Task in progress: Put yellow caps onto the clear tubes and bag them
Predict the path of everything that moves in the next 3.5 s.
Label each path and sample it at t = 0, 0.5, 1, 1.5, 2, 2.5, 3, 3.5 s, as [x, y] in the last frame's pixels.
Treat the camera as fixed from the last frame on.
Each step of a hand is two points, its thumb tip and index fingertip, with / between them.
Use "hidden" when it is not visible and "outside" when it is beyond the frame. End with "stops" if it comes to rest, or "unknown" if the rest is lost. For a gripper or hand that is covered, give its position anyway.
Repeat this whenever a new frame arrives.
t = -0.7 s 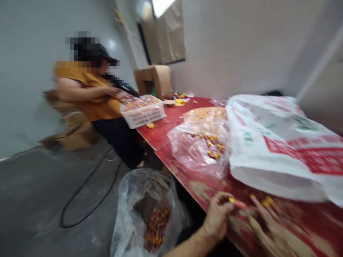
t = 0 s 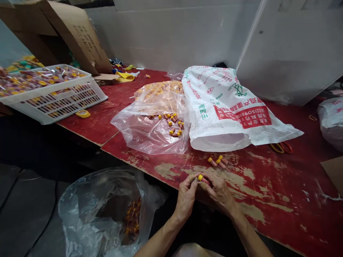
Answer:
clear tube with yellow cap: [204, 180] [203, 168] [207, 163] stops
clear tube with yellow cap: hidden hidden hidden [167, 148] [201, 176] [201, 178] [204, 166] [205, 168]
left hand: [199, 178]/[203, 173] [184, 156]/[189, 154] [176, 135]/[181, 134] [167, 148]/[168, 144] [200, 178]/[196, 172] [200, 178]/[205, 181] [172, 130]/[173, 131] [180, 156]/[180, 152]
right hand: [202, 181]/[198, 176] [201, 169]/[200, 165] [221, 145]/[220, 143] unknown

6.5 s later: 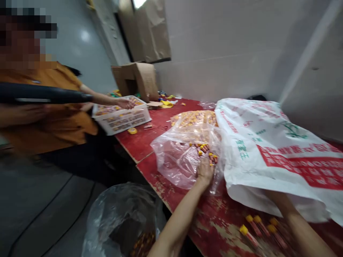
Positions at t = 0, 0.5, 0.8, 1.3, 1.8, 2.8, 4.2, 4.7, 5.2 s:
clear tube with yellow cap: [254, 225] [254, 225] [254, 225] [254, 225] [254, 225] [254, 225] [252, 220] [275, 253] outside
clear tube with yellow cap: hidden hidden hidden [263, 244] outside [244, 230] [231, 246] [233, 254] hidden
left hand: [210, 163]/[209, 162] [211, 169]/[210, 167] [210, 167]/[212, 167] [246, 240]/[246, 232] outside/[256, 245] [238, 245]/[236, 229] [234, 240]/[228, 232] [234, 235]/[236, 231] [247, 244]/[250, 241]

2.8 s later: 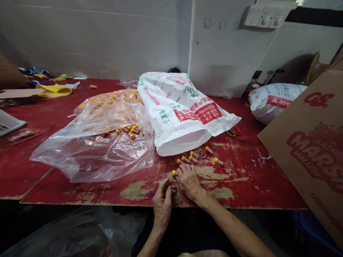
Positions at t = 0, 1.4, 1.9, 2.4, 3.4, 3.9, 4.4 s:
clear tube with yellow cap: [185, 160] [185, 160] [185, 160] [185, 160] hidden hidden [180, 187]
clear tube with yellow cap: [181, 163] [179, 165] [192, 173] [206, 182] [169, 195] [172, 191] [171, 202]
clear tube with yellow cap: [176, 174] [165, 191] [167, 194] hidden hidden [166, 193] [165, 204]
left hand: [171, 186]/[170, 178] [164, 186]/[163, 185] [164, 182]/[169, 179] [175, 181]/[177, 178] [163, 193]/[172, 185] [169, 192]/[174, 185] [174, 196]/[173, 192]
right hand: [178, 176]/[177, 174] [182, 167]/[182, 165] [214, 180]/[218, 186] [206, 177]/[207, 182] unknown

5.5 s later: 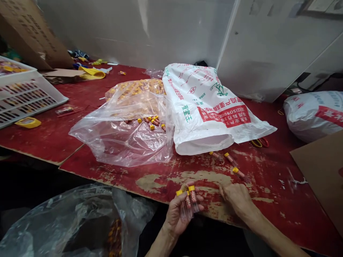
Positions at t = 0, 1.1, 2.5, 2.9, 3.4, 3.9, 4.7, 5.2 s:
clear tube with yellow cap: [215, 155] [211, 158] [190, 210] [201, 203] [200, 202] [194, 199] outside hidden
clear tube with yellow cap: [222, 186] [190, 202] [189, 205] [194, 200] [193, 201] [191, 201] outside hidden
clear tube with yellow cap: [193, 198] [184, 199] [187, 203] [191, 198] [189, 198] [189, 198] outside hidden
clear tube with yellow cap: [188, 201] [185, 204] [186, 205] [189, 201] [188, 203] [188, 203] outside hidden
clear tube with yellow cap: [238, 173] [238, 173] [238, 173] [237, 172] [229, 187] [183, 209] [95, 251] hidden
clear tube with yellow cap: [182, 203] [180, 204] [182, 206] [184, 202] [184, 202] [185, 201] outside hidden
left hand: [189, 193]/[191, 179] [187, 194]/[194, 194] [184, 196]/[190, 192] [188, 194]/[193, 184] [189, 192]/[194, 187] [190, 191]/[195, 184] [86, 247]/[83, 256] unknown
right hand: [225, 188]/[226, 194] [214, 160]/[215, 159] [201, 194]/[195, 194] [244, 177]/[246, 171] [233, 185]/[237, 191] [228, 186]/[231, 191] outside/[90, 256] unknown

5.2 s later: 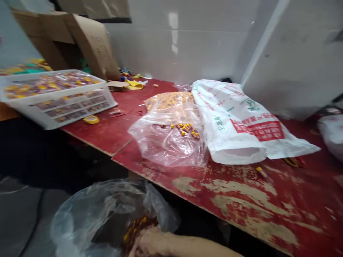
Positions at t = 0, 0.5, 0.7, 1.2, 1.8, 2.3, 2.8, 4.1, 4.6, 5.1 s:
clear tube with yellow cap: [262, 172] [259, 170] [255, 169] [266, 200] [265, 206] [233, 200] [145, 208] hidden hidden hidden

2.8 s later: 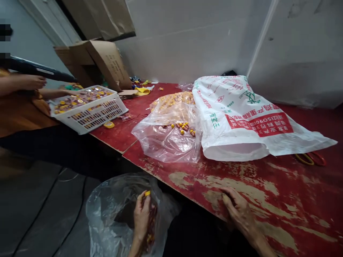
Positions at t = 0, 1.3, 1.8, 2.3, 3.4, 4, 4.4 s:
clear tube with yellow cap: hidden hidden hidden hidden [186, 153] [199, 167] [208, 177]

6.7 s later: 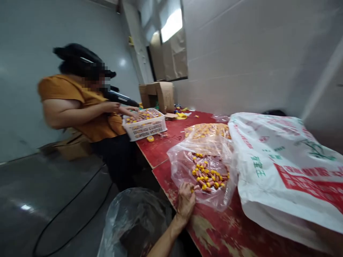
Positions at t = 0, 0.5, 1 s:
clear tube with yellow cap: [195, 188] [231, 235] outside
left hand: [189, 192]/[195, 189] [228, 239]/[232, 231] outside

